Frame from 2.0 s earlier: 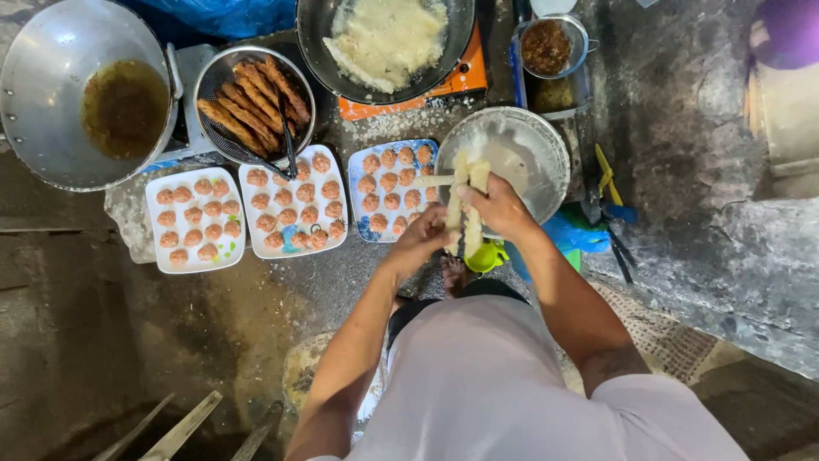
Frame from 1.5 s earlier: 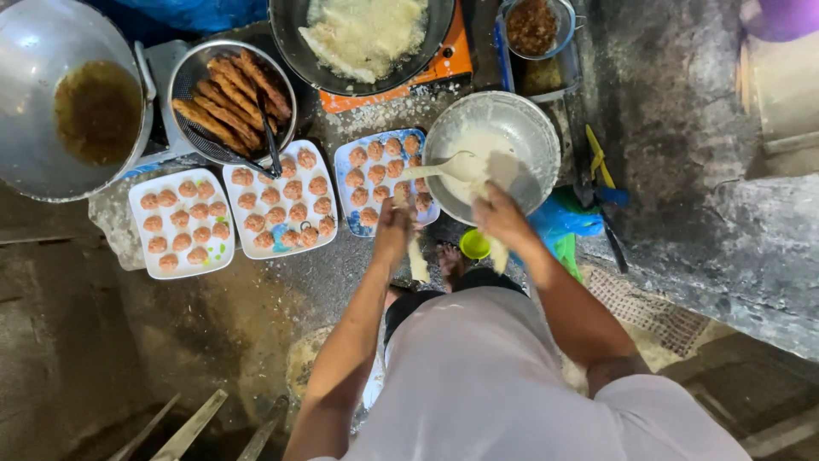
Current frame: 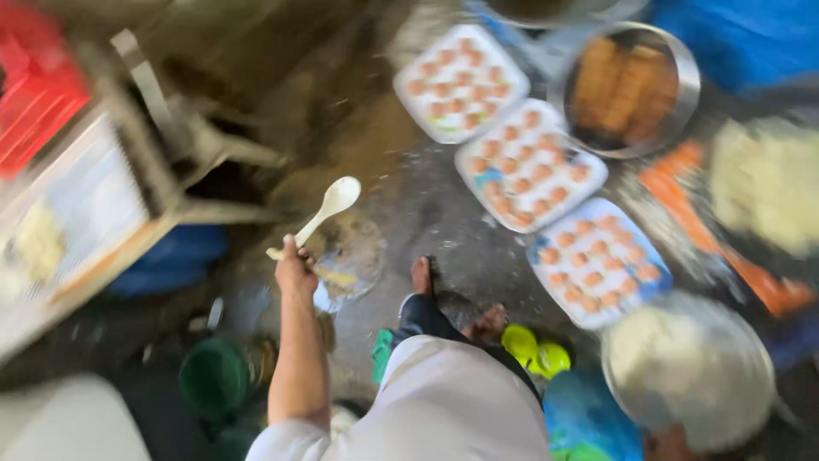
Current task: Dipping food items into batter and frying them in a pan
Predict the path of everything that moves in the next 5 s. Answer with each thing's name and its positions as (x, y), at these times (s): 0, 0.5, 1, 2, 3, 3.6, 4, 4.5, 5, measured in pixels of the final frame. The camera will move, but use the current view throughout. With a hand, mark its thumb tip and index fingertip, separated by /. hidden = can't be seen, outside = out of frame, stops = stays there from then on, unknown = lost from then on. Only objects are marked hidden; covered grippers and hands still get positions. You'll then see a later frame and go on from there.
metal batter bowl: (687, 371) (568, 277) (457, 189) (304, 125) (359, 70) (345, 72) (342, 69) (297, 115) (186, 131)
white plastic spoon: (322, 213) (126, 230) (95, 196) (87, 200) stops
pale battered food stick: (317, 269) (154, 265) (64, 228) (81, 226) stops
pale battered food stick: hidden hidden hidden (289, 137) (359, 115) (338, 127) outside hidden hidden
left hand: (292, 232)/(295, 242) (125, 265)/(143, 266) (94, 219)/(92, 235) (287, 173)/(292, 161) (349, 136)/(341, 124) (329, 123)/(322, 118) (324, 127)/(322, 121) (302, 172)/(300, 170) (215, 185)/(213, 183)

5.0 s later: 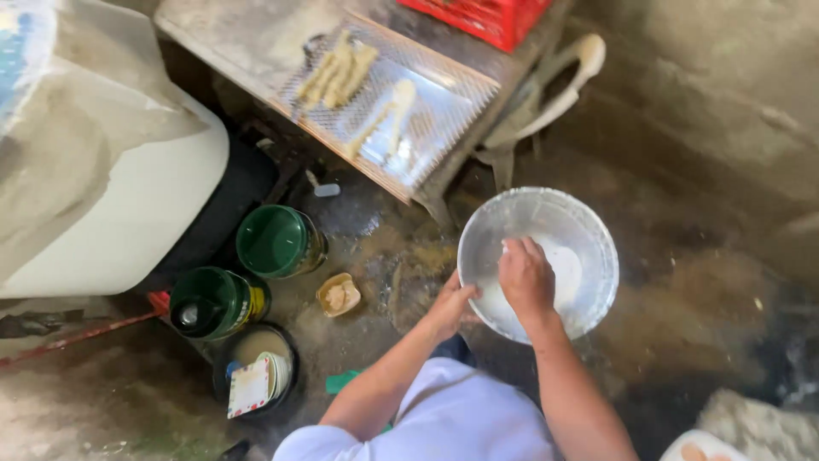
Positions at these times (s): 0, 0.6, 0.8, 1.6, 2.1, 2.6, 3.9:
metal batter bowl: (537, 265) (406, 275) (419, 264) (573, 264) (598, 275) (603, 276) (636, 334)
pale battered food stick: (369, 131) (366, 128) (335, 122) (525, 277) (575, 270) (583, 274) (783, 421)
left hand: (481, 293)/(479, 268) (372, 324)/(371, 307) (383, 307)/(384, 292) (527, 282)/(518, 244) (537, 294)/(536, 265) (539, 290)/(541, 258) (577, 331)/(575, 310)
right hand: (505, 250)/(504, 250) (366, 130)/(365, 127) (354, 129)/(349, 122) (528, 297)/(533, 280) (583, 287)/(587, 271) (585, 285)/(589, 272) (789, 441)/(799, 417)

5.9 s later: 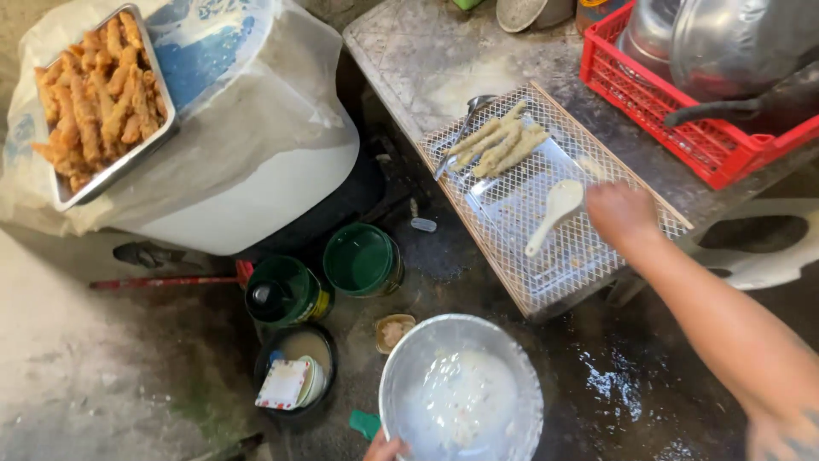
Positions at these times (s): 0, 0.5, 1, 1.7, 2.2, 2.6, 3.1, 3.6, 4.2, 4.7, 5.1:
metal batter bowl: (461, 391) (455, 368) (451, 348) (682, 411) outside outside outside outside outside outside outside
pale battered food stick: hidden (505, 152) (513, 218) (669, 379) outside outside outside outside outside outside hidden
right hand: (605, 205)/(599, 202) (507, 156)/(503, 153) (524, 233)/(520, 214) (664, 407)/(678, 391) outside/(682, 458) outside outside outside outside outside unknown

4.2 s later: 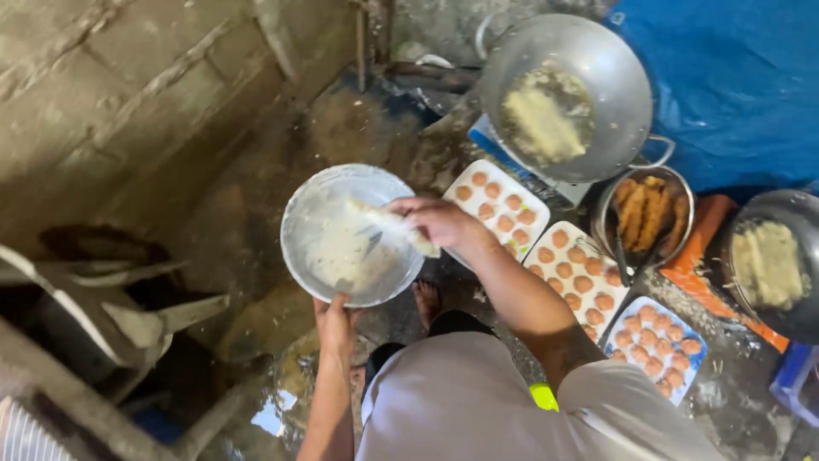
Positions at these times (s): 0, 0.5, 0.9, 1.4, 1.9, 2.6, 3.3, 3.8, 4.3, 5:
metal batter bowl: (353, 236) (355, 218) (340, 233) (273, 323) outside outside outside outside outside outside
pale battered food stick: (392, 225) (516, 116) hidden hidden hidden hidden hidden hidden hidden hidden
left hand: (348, 292)/(328, 280) (357, 278)/(340, 267) (348, 293)/(332, 287) (300, 387)/(282, 384) outside outside outside outside outside outside
right hand: (406, 224)/(384, 210) (517, 142)/(522, 138) (508, 90)/(511, 75) (256, 371)/(238, 370) outside outside outside outside outside outside

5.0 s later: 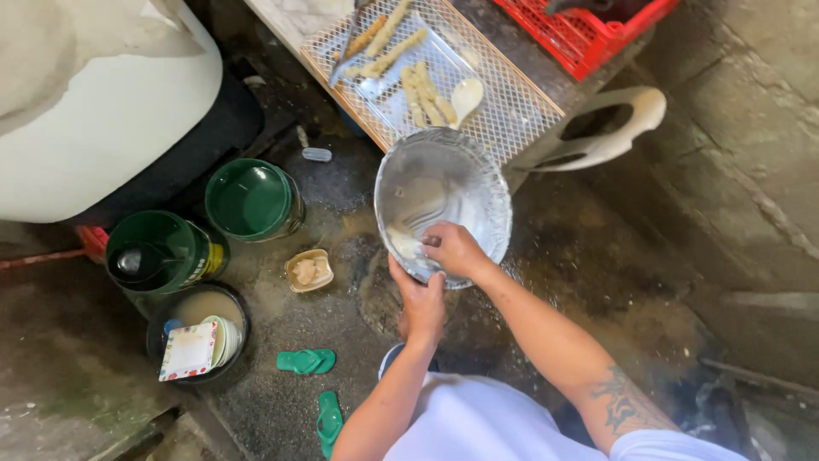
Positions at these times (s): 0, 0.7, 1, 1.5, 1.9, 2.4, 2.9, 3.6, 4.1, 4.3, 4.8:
metal batter bowl: (443, 207) (564, 297) (592, 313) (618, 323) (624, 320) (633, 336) (616, 328) (605, 328) (621, 343) (619, 338) (636, 365)
pale battered food stick: (409, 243) (509, 310) (568, 300) (551, 331) (555, 322) (613, 312) (554, 347) (553, 344) (585, 326) (586, 319) (572, 357)
left hand: (440, 275)/(392, 252) (518, 333)/(498, 291) (533, 344)/(526, 304) (574, 349)/(555, 301) (572, 342)/(559, 297) (577, 353)/(572, 311) (559, 339)/(557, 311) (553, 342)/(549, 304) (565, 348)/(563, 309) (564, 346)/(563, 313) (587, 363)/(582, 328)
right hand: (423, 250)/(424, 242) (509, 329)/(512, 308) (570, 318)/(572, 297) (549, 343)/(549, 327) (542, 334)/(551, 319) (619, 331)/(623, 312) (573, 365)/(565, 354) (575, 341)/(574, 331) (580, 325)/(585, 315) (589, 338)/(594, 323) (570, 373)/(570, 364)

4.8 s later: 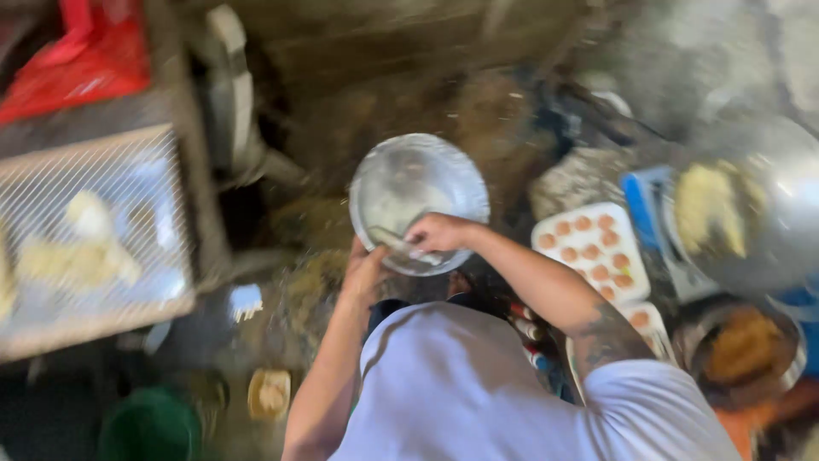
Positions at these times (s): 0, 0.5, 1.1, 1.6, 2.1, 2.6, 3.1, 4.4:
metal batter bowl: (420, 204) (474, 195) (462, 181) (424, 197) (354, 226) (242, 374) (254, 396) (287, 255)
pale battered food stick: (399, 243) (662, 175) (708, 197) hidden hidden hidden hidden hidden
pale battered food stick: outside outside outside outside outside outside outside (291, 279)
left hand: (391, 248)/(372, 226) (441, 238)/(427, 212) (446, 231)/(430, 210) (408, 251)/(393, 235) (338, 288)/(325, 273) (265, 434)/(247, 427) (288, 439)/(274, 446) (322, 310)/(279, 318)
right hand: (409, 255)/(407, 246) (666, 207)/(666, 181) (730, 222)/(722, 219) (806, 194)/outside unknown

